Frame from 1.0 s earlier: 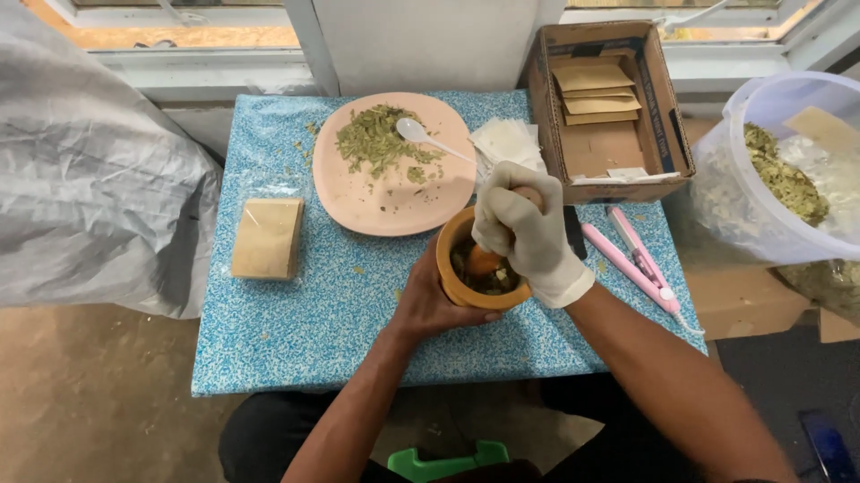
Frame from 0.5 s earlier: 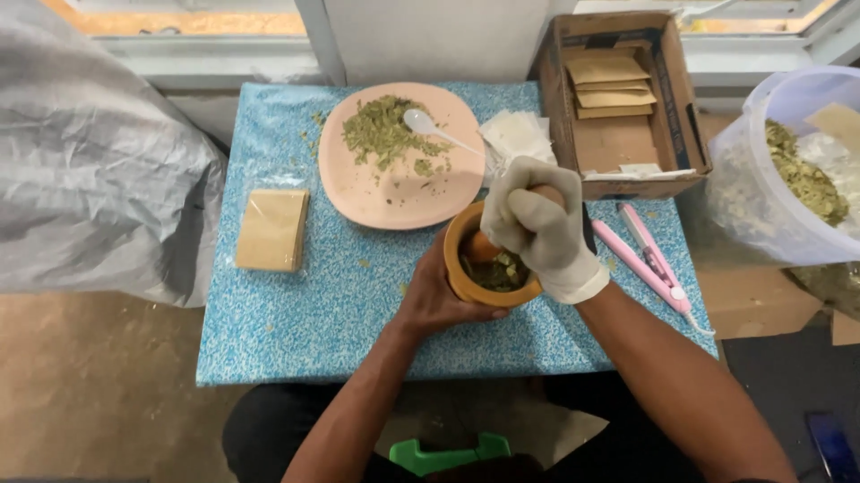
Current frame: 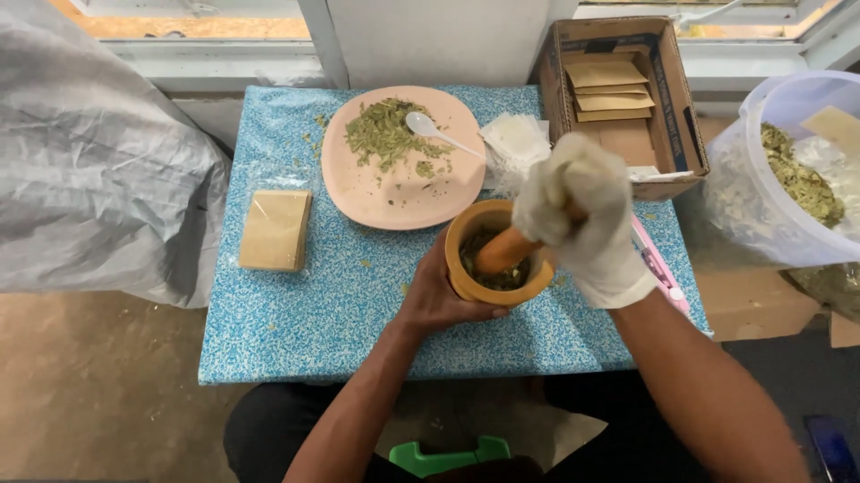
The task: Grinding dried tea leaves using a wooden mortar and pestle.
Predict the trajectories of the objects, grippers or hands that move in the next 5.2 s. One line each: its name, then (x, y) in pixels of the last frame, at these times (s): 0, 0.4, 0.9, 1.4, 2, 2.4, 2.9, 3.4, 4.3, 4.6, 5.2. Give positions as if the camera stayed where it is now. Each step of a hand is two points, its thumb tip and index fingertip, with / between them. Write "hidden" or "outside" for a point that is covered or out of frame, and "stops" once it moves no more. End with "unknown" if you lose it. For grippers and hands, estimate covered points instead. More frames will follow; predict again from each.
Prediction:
wooden mortar: (499, 256) (498, 254) (500, 255) (499, 256) (501, 256) (500, 255) (500, 255) (442, 249) (320, 260) stops
wooden pestle: (532, 228) (510, 204) (505, 201) (504, 207) (564, 189) (520, 206) (503, 198) (444, 184) (299, 203) stops
pink plate with tea leaves and spoon: (403, 157) (403, 157) (403, 157) (403, 157) (403, 157) (403, 157) (403, 157) (403, 157) (403, 157) (411, 156) (471, 228)
left hand: (512, 315)/(475, 208) (511, 314)/(474, 208) (512, 316)/(474, 208) (510, 314)/(472, 209) (505, 310)/(476, 213) (506, 310)/(478, 213) (511, 313)/(470, 203) (466, 312)/(419, 201) (356, 300)/(287, 239) stops
right hand: (561, 168)/(553, 207) (496, 139)/(499, 148) (490, 195)/(496, 164) (494, 198)/(507, 184) (561, 189)/(570, 150) (518, 194)/(537, 185) (523, 217)/(505, 186) (528, 217)/(505, 226) (459, 192)/(468, 187) (476, 191)/(477, 181) (557, 259)/(553, 246)

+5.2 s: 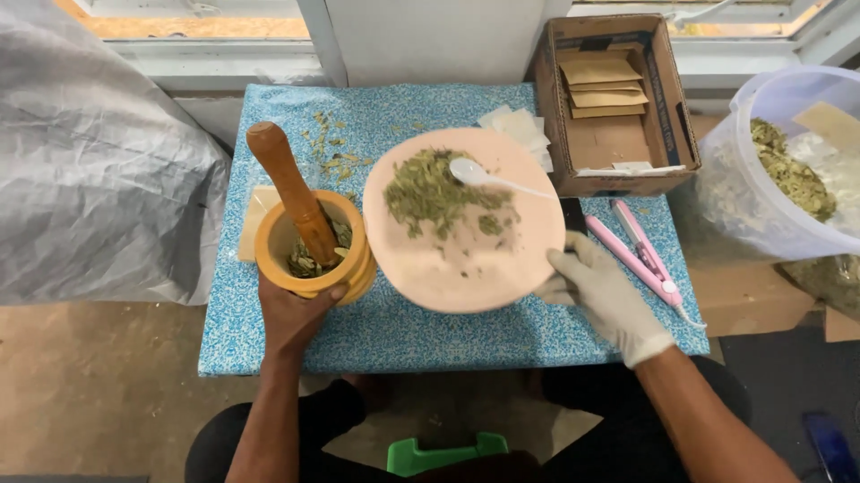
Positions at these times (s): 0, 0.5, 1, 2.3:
wooden mortar: (314, 248) (341, 211) (349, 187) (347, 190)
wooden pestle: (294, 192) (327, 155) (333, 133) (349, 137)
pink plate with tea leaves and spoon: (464, 219) (483, 280) (477, 268) (470, 266)
left hand: (352, 289)/(286, 229) (370, 242)/(313, 188) (383, 222)/(316, 166) (380, 234)/(309, 172)
right hand: (550, 252)/(547, 240) (566, 304)/(558, 297) (552, 289)/(567, 314) (321, 87)/(329, 68)

